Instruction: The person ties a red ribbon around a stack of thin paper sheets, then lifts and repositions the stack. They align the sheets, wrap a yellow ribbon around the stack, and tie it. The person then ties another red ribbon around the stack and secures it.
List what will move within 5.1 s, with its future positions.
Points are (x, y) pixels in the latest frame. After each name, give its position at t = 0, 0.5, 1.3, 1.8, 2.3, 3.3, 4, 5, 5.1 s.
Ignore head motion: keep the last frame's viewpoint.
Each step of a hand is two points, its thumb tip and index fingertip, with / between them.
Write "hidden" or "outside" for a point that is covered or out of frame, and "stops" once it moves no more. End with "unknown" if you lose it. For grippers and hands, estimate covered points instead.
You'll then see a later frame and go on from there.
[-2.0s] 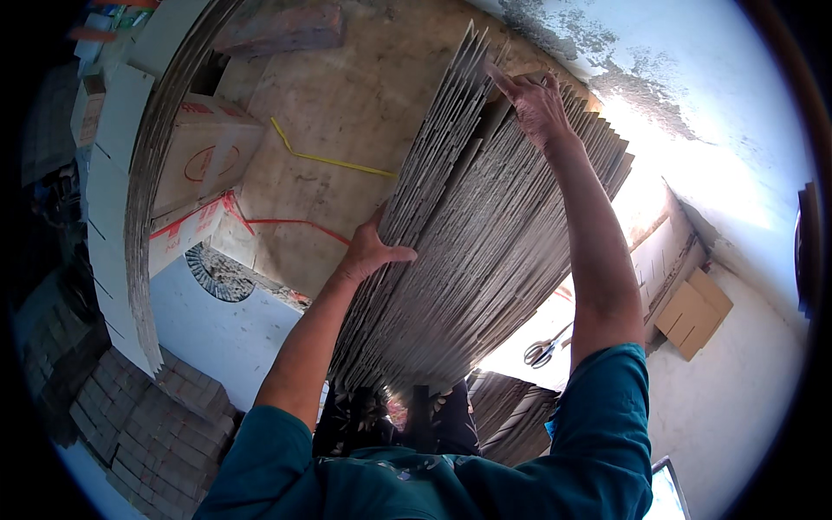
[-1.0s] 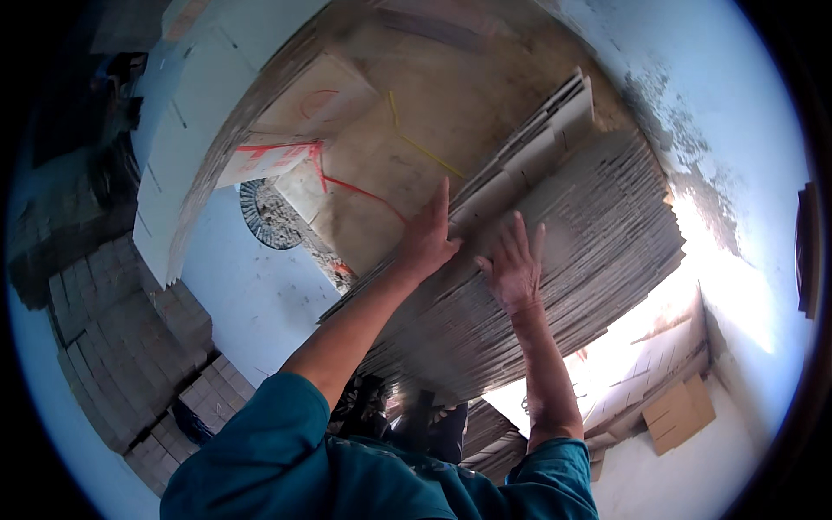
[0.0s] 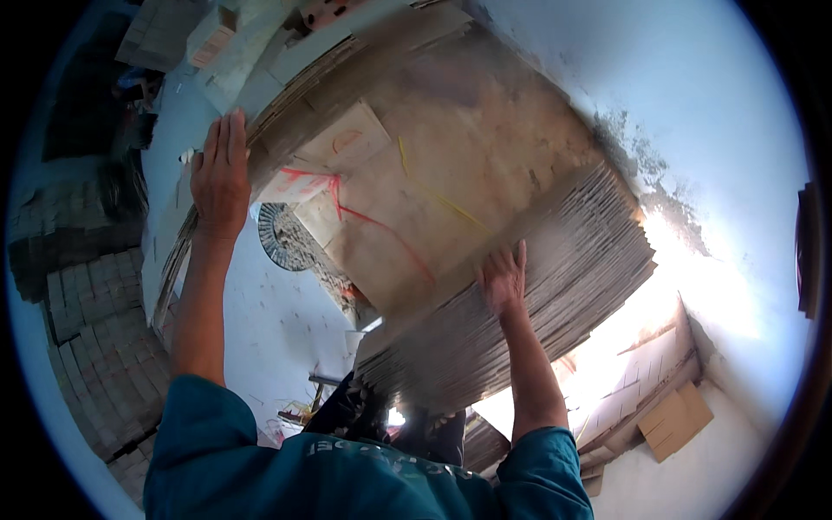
large stack of cardboard sheets: (520, 296) (527, 300) (536, 281) (536, 291) (541, 287) (528, 291) (523, 287) (521, 295) (521, 295)
thin bunch of cardboard sheets: (247, 130) (272, 138) hidden hidden hidden hidden hidden hidden hidden
yellow ribbon: (429, 192) (429, 192) (460, 193) (556, 209) (549, 282) (544, 298) (526, 288) (565, 312) (554, 302)
left hand: (234, 153)/(236, 113) (330, 192)/(331, 174) (457, 182)/(454, 183) (521, 208)/(522, 211) (560, 319)/(563, 317) (558, 340)/(557, 340) (554, 330)/(560, 334) (572, 334)/(574, 333) (573, 333)/(577, 332)
right hand: (479, 266)/(487, 259) (479, 265)/(487, 263) (475, 265)/(484, 265) (475, 265)/(484, 268) (471, 263)/(474, 259) (527, 345)/(532, 337) (556, 319)/(556, 322) (634, 352)/(628, 354) (588, 351)/(580, 353)

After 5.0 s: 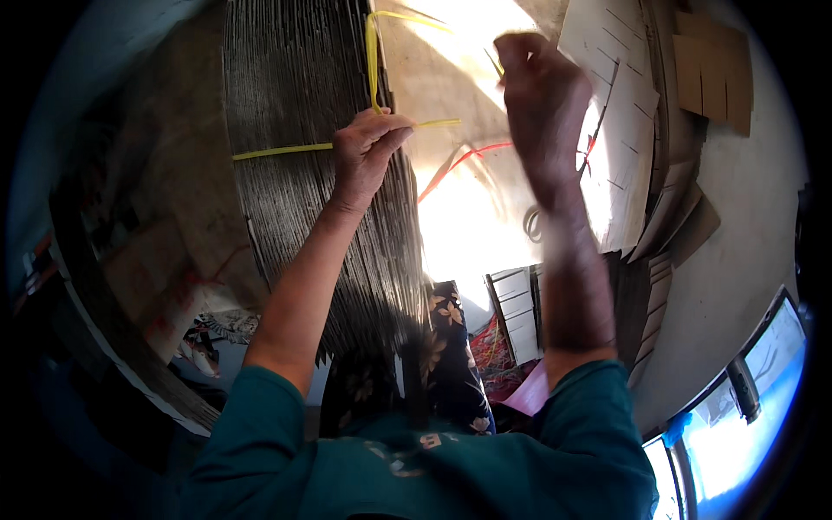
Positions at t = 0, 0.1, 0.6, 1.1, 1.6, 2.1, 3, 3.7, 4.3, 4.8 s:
yellow ribbon: (325, 147) (322, 148) (305, 163) (299, 146) (371, 132) (375, 135) (344, 144) (335, 141) (294, 142) (292, 144)
left hand: (409, 131)/(411, 126) (406, 129)/(409, 123) (382, 126)/(384, 123) (375, 134)/(367, 140) (361, 119)/(367, 131) (357, 102)/(351, 122) (324, 121)/(322, 142) (299, 112)/(302, 132) (327, 153)/(341, 125) (354, 119)/(352, 147)
right hand: (485, 46)/(488, 59) (441, 126)/(437, 140) (408, 146)/(403, 126) (411, 130)/(416, 141) (419, 126)/(416, 134) (435, 97)/(421, 117) (413, 138)/(404, 140) (396, 110)/(415, 131) (397, 105)/(413, 131) (394, 106)/(404, 128)

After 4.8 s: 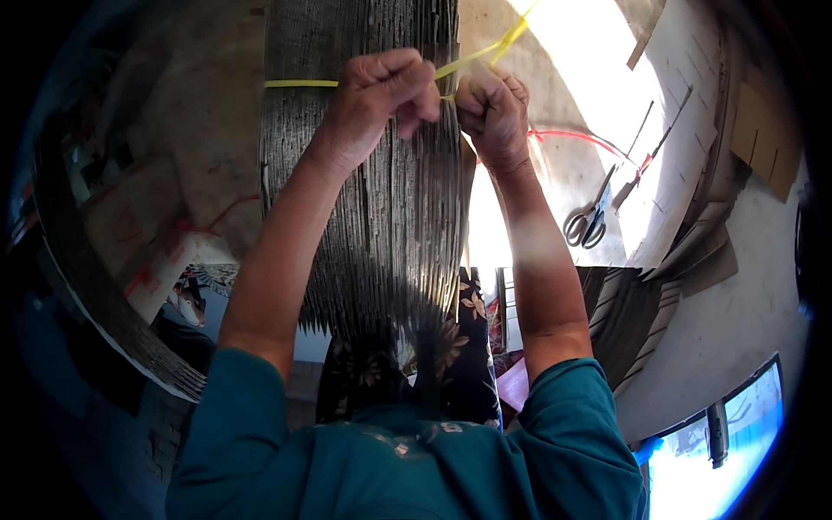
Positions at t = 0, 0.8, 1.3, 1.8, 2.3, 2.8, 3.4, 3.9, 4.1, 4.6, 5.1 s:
large stack of cardboard sheets: (364, 130) (364, 130) (364, 130) (364, 130) (364, 130) (364, 130) (364, 130) (364, 130) (364, 130) (380, 151) (396, 155)
yellow ribbon: (338, 84) (346, 85) (366, 89) (335, 83) (349, 81) (443, 117) (453, 98) (455, 101) (452, 97) (403, 63) (403, 63)
left hand: (439, 70)/(423, 105) (436, 64)/(410, 99) (501, 87)/(478, 101) (530, 64)/(513, 54) (448, 93)/(453, 85) (452, 97)/(469, 91) (449, 77)/(459, 73) (443, 79)/(442, 78) (434, 78)/(430, 75) (282, 230)/(271, 209) (300, 259)/(301, 246)
right hand: (476, 66)/(483, 96) (488, 101)/(477, 116) (474, 70)/(472, 90) (466, 94)/(461, 94) (477, 102)/(465, 97) (471, 110)/(470, 99) (461, 88)/(470, 86) (499, 85)/(493, 85) (478, 94)/(475, 91) (478, 199)/(497, 171) (302, 258)/(291, 222)

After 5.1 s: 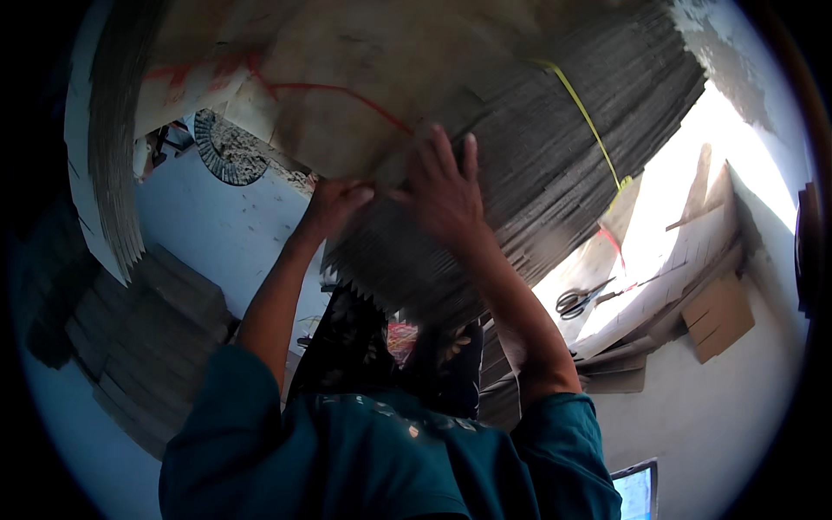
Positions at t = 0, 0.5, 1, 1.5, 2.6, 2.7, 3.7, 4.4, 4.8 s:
large stack of cardboard sheets: (526, 175) (506, 174) (508, 170) (517, 176) (539, 231) (539, 231) (530, 192) (524, 182) (529, 189)
red ribbon: (348, 92) (382, 101) (374, 101) (420, 102) (550, 305) (553, 303) (574, 261) (541, 243) (607, 307)
left hand: (370, 189)/(371, 177) (381, 92)/(376, 97) (382, 94)/(372, 108) (405, 50)/(410, 53) (521, 300)/(536, 310) (526, 299)/(541, 310) (557, 260)/(556, 257) (552, 252)/(554, 257) (550, 268)/(558, 269)
right hand: (399, 195)/(416, 156) (423, 193)/(427, 177) (423, 197)/(428, 187) (429, 211)/(429, 197) (533, 273)/(557, 257) (524, 269)/(546, 249) (548, 240)/(561, 230) (551, 246)/(549, 248) (596, 311)/(581, 307)

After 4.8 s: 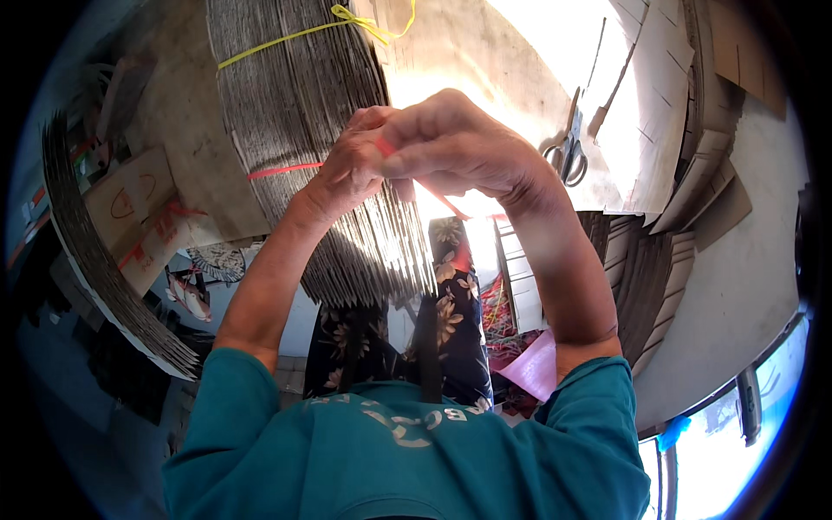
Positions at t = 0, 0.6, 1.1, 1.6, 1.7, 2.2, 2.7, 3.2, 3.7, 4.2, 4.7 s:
red ribbon: (383, 147) (357, 137) (390, 140) (383, 137) (374, 138) (367, 147) (362, 144) (352, 147) (334, 155) (375, 141) (317, 158)
left hand: (408, 157)/(411, 151) (370, 125)/(367, 126) (382, 139)/(382, 141) (338, 137)/(352, 159) (337, 121)/(346, 154) (352, 139)/(338, 157) (354, 136)/(341, 155) (334, 135)/(334, 156) (494, 119)/(464, 128) (401, 39)/(394, 23) (398, 132)/(399, 134)
right hand: (387, 165)/(389, 175) (408, 146)/(400, 129) (403, 145)/(409, 145) (426, 115)/(428, 137) (420, 105)/(429, 133) (405, 129)/(417, 141) (411, 108)/(419, 141) (388, 104)/(414, 132) (409, 112)/(410, 122) (423, 119)/(405, 129) (411, 125)/(402, 112)

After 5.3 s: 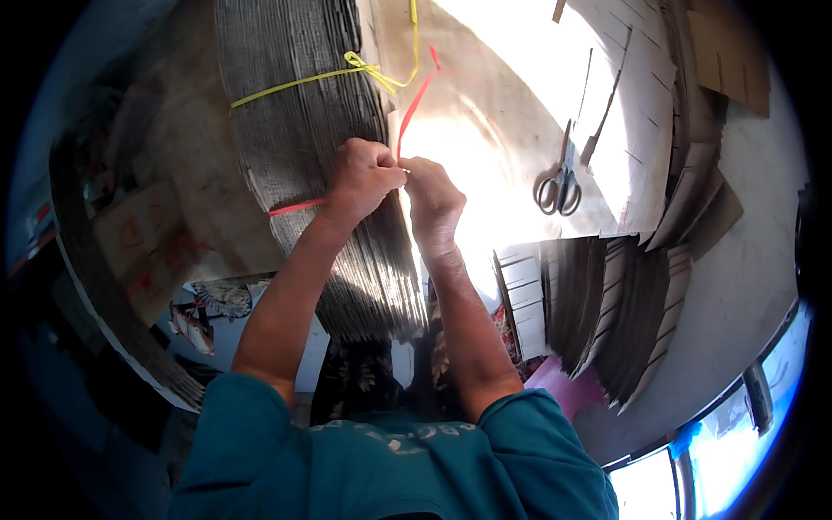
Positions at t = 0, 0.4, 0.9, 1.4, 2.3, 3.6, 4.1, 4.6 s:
red ribbon: (318, 203) (398, 162) (397, 175) (389, 180) (362, 188) (351, 191) (349, 201) (363, 193)
left hand: (397, 174)/(389, 178) (403, 176)/(396, 179) (385, 173)/(383, 177) (369, 164)/(369, 157) (338, 200)/(328, 186) (330, 211)/(335, 194) (339, 211)/(335, 197) (378, 205)/(337, 156)
right hand: (407, 173)/(406, 160) (401, 201)/(402, 193) (418, 197)/(419, 199) (428, 196)/(423, 191) (475, 168)/(478, 161) (354, 180)/(350, 173) (341, 213)/(346, 190) (560, 172)/(570, 166)

